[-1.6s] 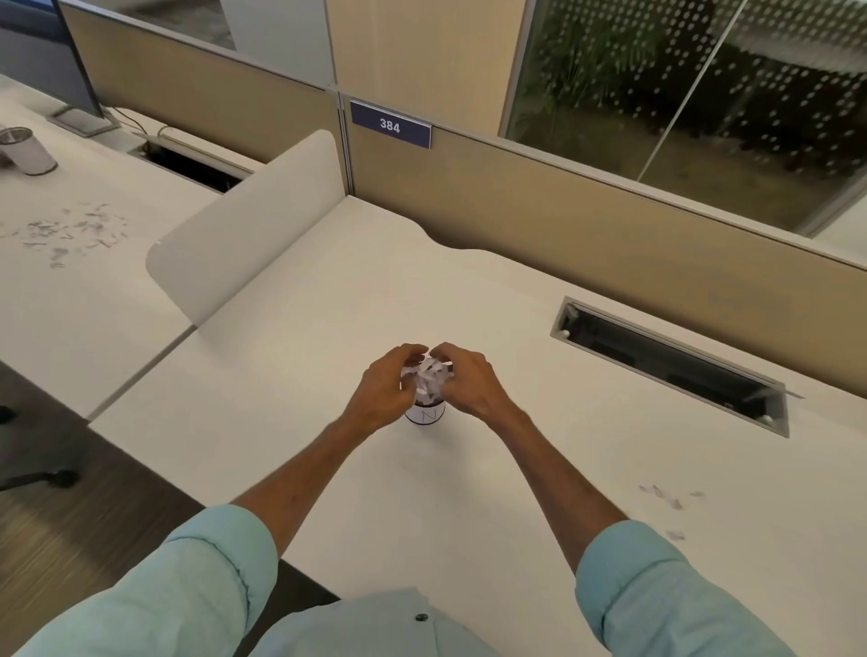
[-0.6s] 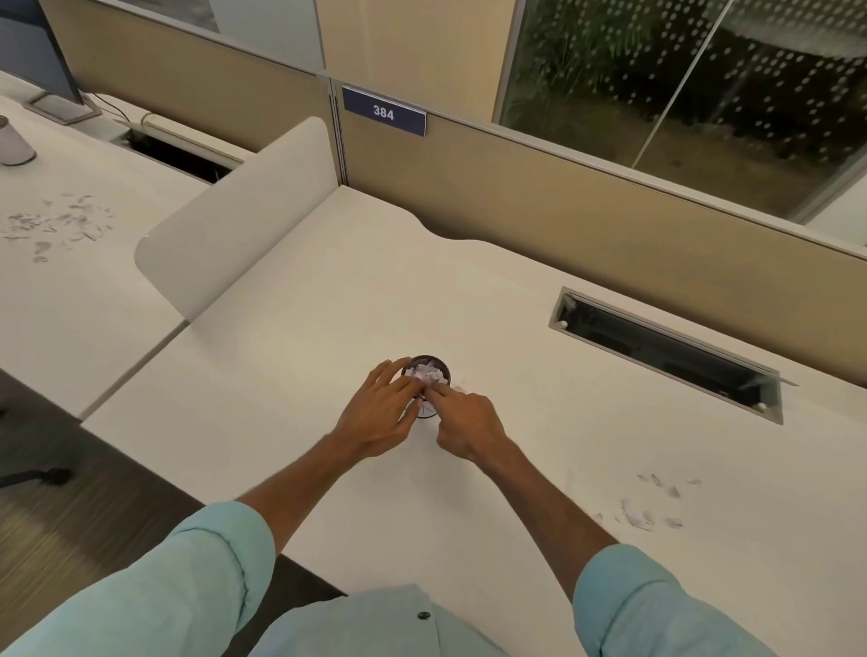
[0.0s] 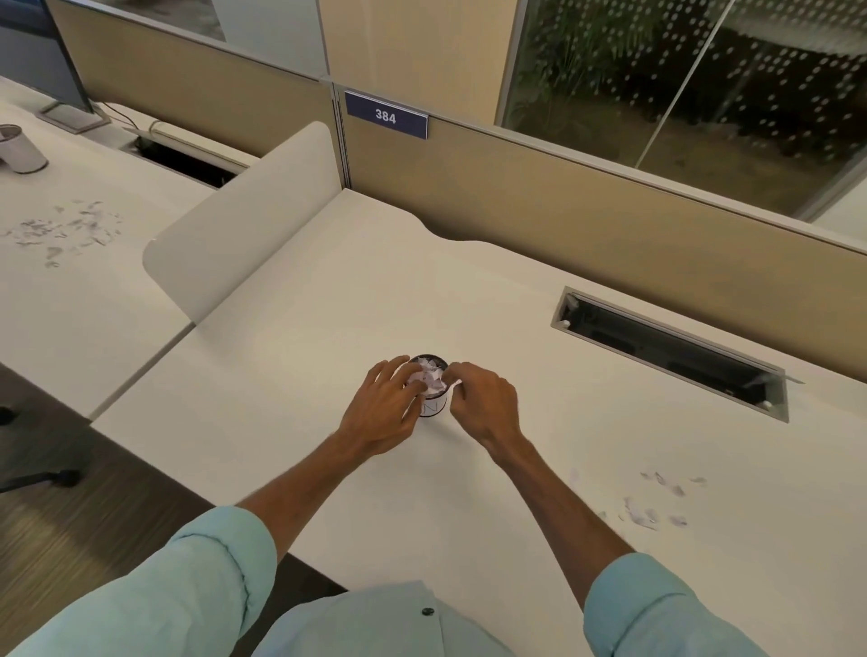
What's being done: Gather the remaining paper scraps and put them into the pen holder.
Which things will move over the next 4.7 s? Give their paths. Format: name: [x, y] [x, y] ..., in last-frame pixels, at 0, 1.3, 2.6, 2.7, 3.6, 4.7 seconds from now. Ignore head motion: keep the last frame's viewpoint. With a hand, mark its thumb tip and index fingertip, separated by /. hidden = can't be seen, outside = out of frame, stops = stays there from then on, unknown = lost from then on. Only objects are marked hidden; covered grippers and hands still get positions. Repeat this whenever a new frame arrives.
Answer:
bunch of white paper scraps: [654, 500] [654, 500] [734, 514] [727, 519] [663, 577] [626, 555]
left hand: [417, 396]/[425, 383] [449, 395]/[462, 376] [635, 485]/[662, 469] [624, 486]/[651, 468] [582, 539]/[606, 490] [542, 521]/[564, 492]
right hand: [467, 390]/[448, 380] [532, 437]/[518, 427] [704, 518]/[697, 484] [690, 523]/[684, 489] [691, 597]/[685, 561] [571, 580]/[599, 541]

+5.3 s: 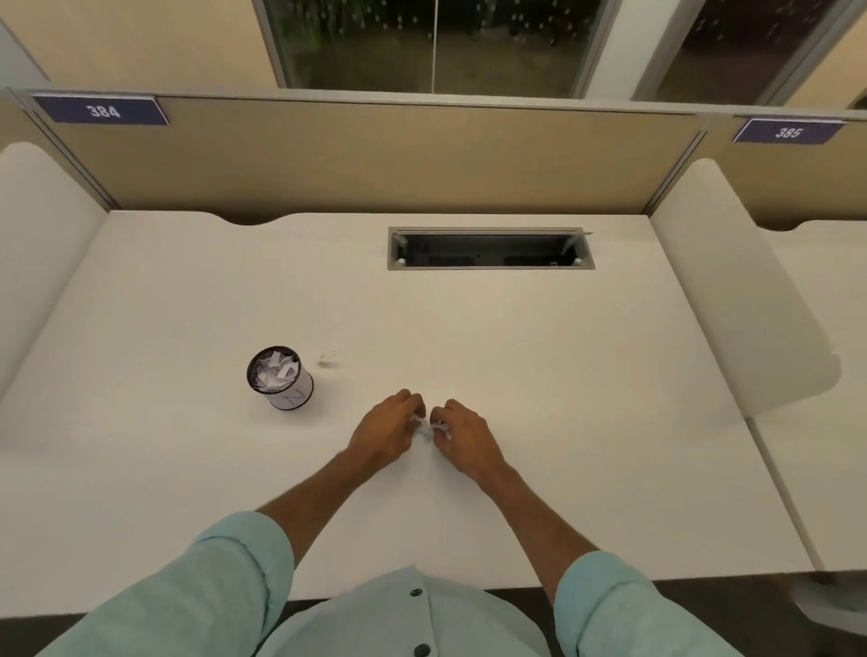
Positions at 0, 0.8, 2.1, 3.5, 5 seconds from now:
bunch of white paper scraps: [428, 427] [312, 339] [268, 364] stops
left hand: [414, 418]/[419, 411] [290, 339]/[294, 336] [235, 366]/[251, 342] [231, 376]/[251, 358] [245, 384]/[250, 376]
right hand: [440, 425]/[438, 424] [330, 339]/[327, 342] [289, 352]/[267, 345] [302, 357]/[288, 355] [297, 391]/[258, 376]

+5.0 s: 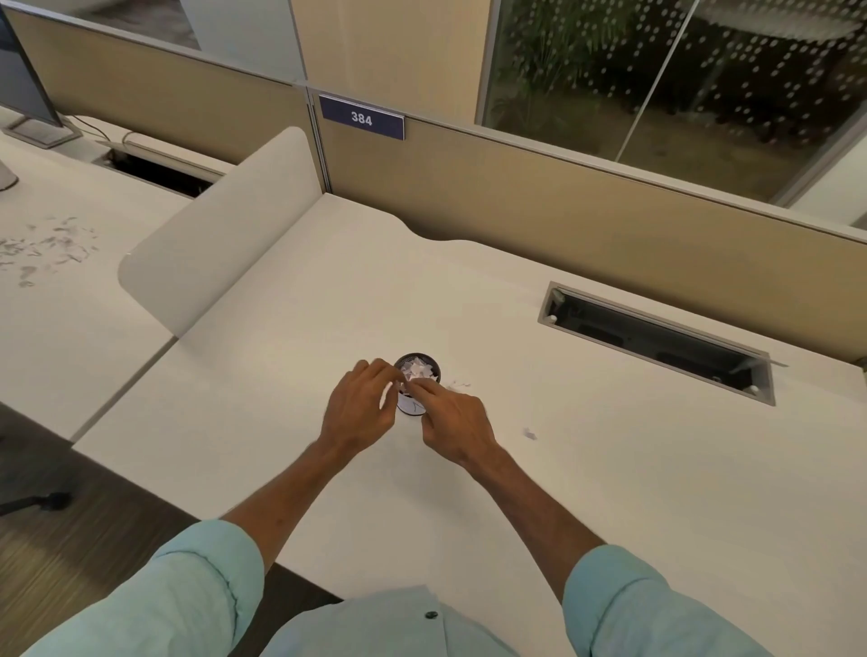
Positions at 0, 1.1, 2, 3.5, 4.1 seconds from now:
small pinch of white paper scraps: [459, 386] hidden [536, 471] [533, 484] [517, 472]
left hand: [392, 384]/[397, 379] [437, 407]/[459, 392] [503, 472]/[525, 454] [525, 475]/[523, 480] [513, 465]/[513, 470]
right hand: [434, 411]/[406, 382] [474, 405]/[459, 373] [577, 504]/[541, 472] [574, 523]/[548, 491] [561, 523]/[546, 513]

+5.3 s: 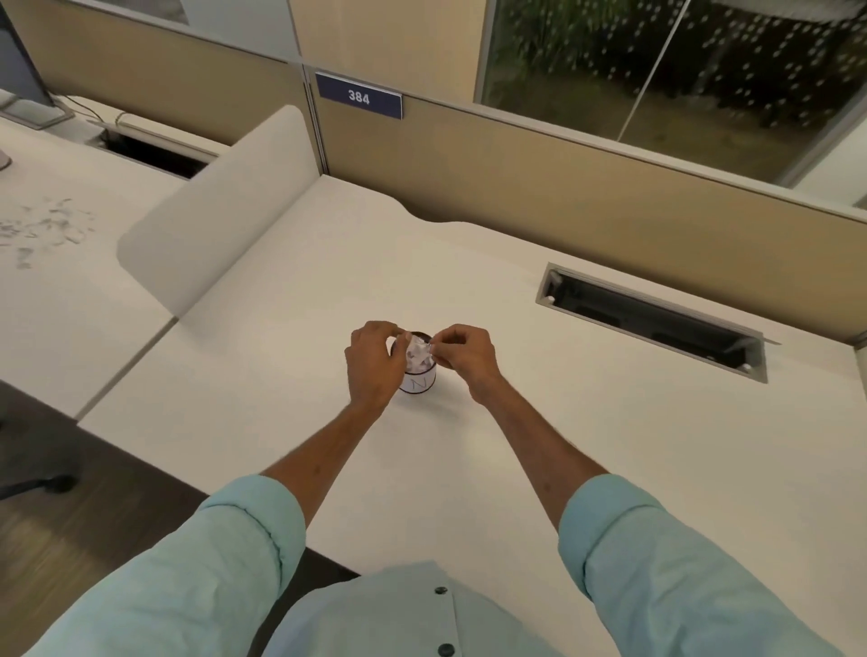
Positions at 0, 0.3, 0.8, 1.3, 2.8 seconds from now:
black-rimmed white pen holder: [417, 368] [417, 368] [417, 368] [417, 368] [428, 257]
bunch of white paper scraps: [417, 358] [417, 358] [417, 358] [417, 358] [429, 245]
left hand: [403, 335]/[404, 337] [398, 336]/[401, 339] [409, 338]/[411, 345] [368, 352]/[389, 323] [437, 262]/[414, 234]
right hand: [438, 355]/[437, 350] [432, 347]/[425, 345] [436, 345]/[428, 346] [460, 348]/[450, 338] [445, 267]/[450, 252]

